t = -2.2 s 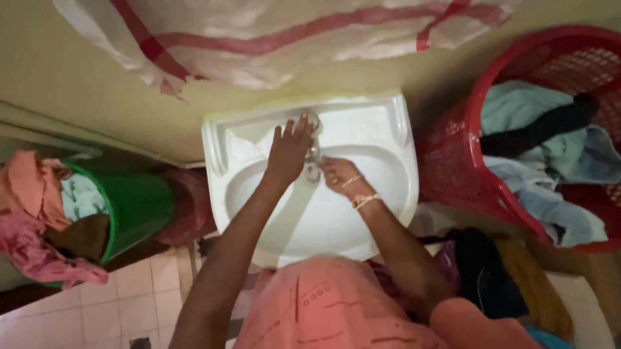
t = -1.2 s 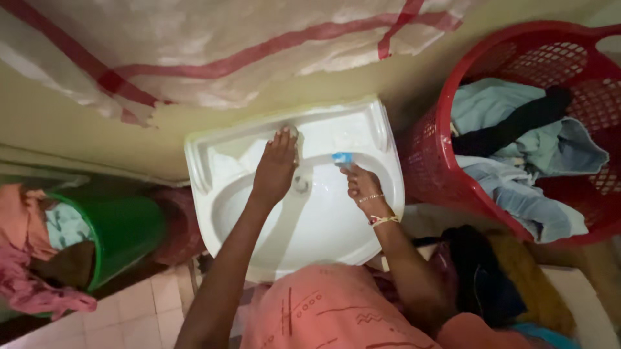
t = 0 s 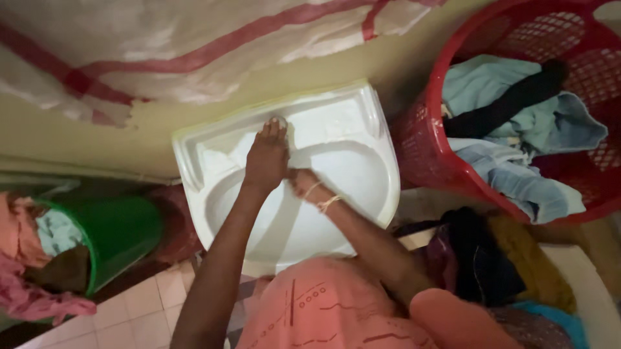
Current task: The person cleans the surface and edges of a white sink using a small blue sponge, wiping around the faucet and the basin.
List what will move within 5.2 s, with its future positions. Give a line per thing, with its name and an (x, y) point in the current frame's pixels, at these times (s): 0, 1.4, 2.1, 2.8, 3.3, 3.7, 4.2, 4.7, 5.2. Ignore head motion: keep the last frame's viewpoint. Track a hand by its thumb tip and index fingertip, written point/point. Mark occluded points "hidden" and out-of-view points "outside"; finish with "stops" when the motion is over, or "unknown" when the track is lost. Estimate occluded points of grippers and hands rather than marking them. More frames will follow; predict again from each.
small blue scrub brush: hidden (371, 164) (324, 153) (282, 162) (278, 163) (266, 163) (255, 176) (260, 203) (266, 228)
left hand: (287, 165)/(280, 131) (286, 154)/(281, 127) (285, 149)/(283, 128) (286, 188)/(291, 193) (279, 192)/(284, 188) (247, 180)/(244, 161) (286, 127)/(296, 122) (293, 133)/(309, 120) (303, 135)/(314, 125)
right hand: (275, 174)/(273, 177) (374, 163)/(360, 159) (323, 155)/(318, 155) (289, 174)/(289, 181) (281, 166)/(280, 172) (270, 163)/(272, 172) (258, 177)/(266, 185) (254, 197)/(256, 193) (276, 220)/(287, 219)

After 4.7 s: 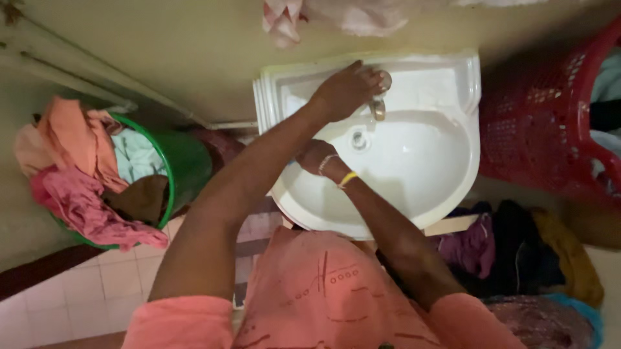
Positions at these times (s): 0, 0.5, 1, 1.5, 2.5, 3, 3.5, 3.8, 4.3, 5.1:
small blue scrub brush: (299, 167) (298, 193) (337, 211) (344, 132) (290, 142) (270, 160) (270, 154) (271, 169) (265, 165) (284, 140)
left hand: (357, 100)/(376, 89) (368, 104)/(381, 95) (353, 104)/(374, 92) (342, 150)/(348, 155) (297, 149)/(298, 157) (283, 162)/(285, 170) (282, 161)/(283, 168) (275, 173)/(279, 183) (278, 167)/(278, 172) (286, 147)/(285, 156)
right hand: (295, 160)/(296, 156) (311, 187)/(321, 190) (352, 207)/(359, 208) (352, 145)/(346, 151) (377, 163)/(372, 164) (384, 167)/(376, 174) (340, 134)/(341, 93) (334, 129)/(337, 84) (342, 123)/(340, 80) (347, 121)/(344, 82)

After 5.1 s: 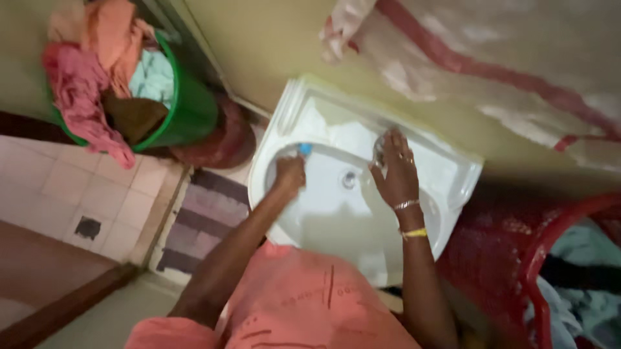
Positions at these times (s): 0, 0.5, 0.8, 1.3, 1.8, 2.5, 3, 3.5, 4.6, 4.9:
small blue scrub brush: (305, 150) (321, 150) (326, 153) (319, 152) (294, 149) (322, 153) (335, 160) (305, 156) (354, 167) (331, 157)
left hand: (303, 157)/(298, 165) (315, 159)/(313, 167) (322, 159)/(317, 168) (314, 162)/(308, 167) (292, 152)/(292, 158) (313, 162)/(313, 168) (325, 168)/(321, 172) (300, 162)/(298, 167) (346, 171)/(343, 178) (323, 165)/(317, 171)

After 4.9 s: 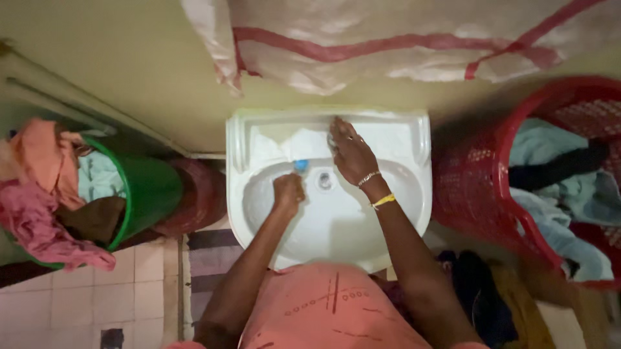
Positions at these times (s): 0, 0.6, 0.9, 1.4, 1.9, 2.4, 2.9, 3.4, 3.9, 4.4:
small blue scrub brush: (301, 166) (333, 168) (326, 166) (296, 167) (273, 175) (298, 168) (287, 152) (289, 143) (284, 153) (266, 144)
left hand: (297, 176)/(294, 183) (331, 176)/(326, 180) (328, 179)/(330, 185) (295, 175)/(293, 184) (271, 186)/(272, 192) (295, 175)/(294, 187) (281, 173)/(280, 168) (284, 160)/(286, 163) (278, 176)/(278, 173) (267, 167)/(269, 169)

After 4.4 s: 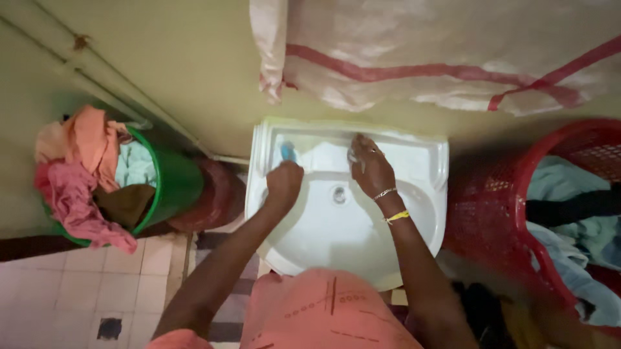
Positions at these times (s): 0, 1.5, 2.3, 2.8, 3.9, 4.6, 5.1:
small blue scrub brush: (288, 153) (304, 178) (315, 179) (318, 182) (296, 180) (280, 156) (295, 146)
left hand: (287, 175)/(288, 177) (300, 189)/(301, 195) (312, 182)/(310, 185) (317, 186)/(313, 195) (290, 189)/(292, 194) (273, 173)/(274, 175) (291, 167)/(290, 165)

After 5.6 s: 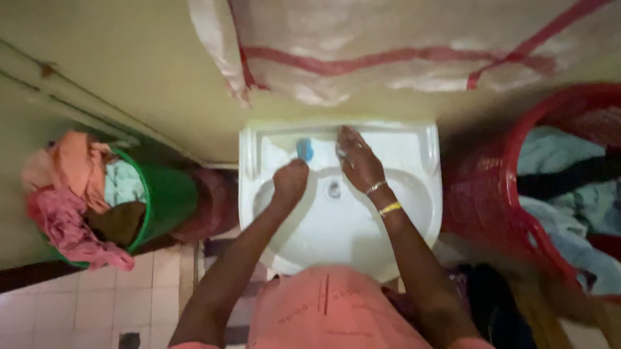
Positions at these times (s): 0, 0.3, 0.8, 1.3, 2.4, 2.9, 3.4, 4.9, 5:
small blue scrub brush: (305, 150) (318, 176) (318, 182) (313, 178) (323, 179) (345, 171) (350, 176) (356, 173) (350, 175)
left hand: (297, 172)/(297, 172) (314, 191)/(309, 205) (324, 199)/(330, 199) (305, 169)/(304, 160) (340, 158)/(345, 149) (335, 161)/(336, 157) (331, 161)/(336, 155) (333, 185)/(340, 182) (335, 183)/(340, 183)
right hand: (349, 160)/(339, 136) (351, 188)/(350, 176) (322, 195)/(316, 205) (316, 183)/(315, 191) (327, 180)/(318, 187) (344, 170)/(346, 175) (350, 170)/(341, 176) (360, 178)/(350, 184) (354, 180)/(348, 185)

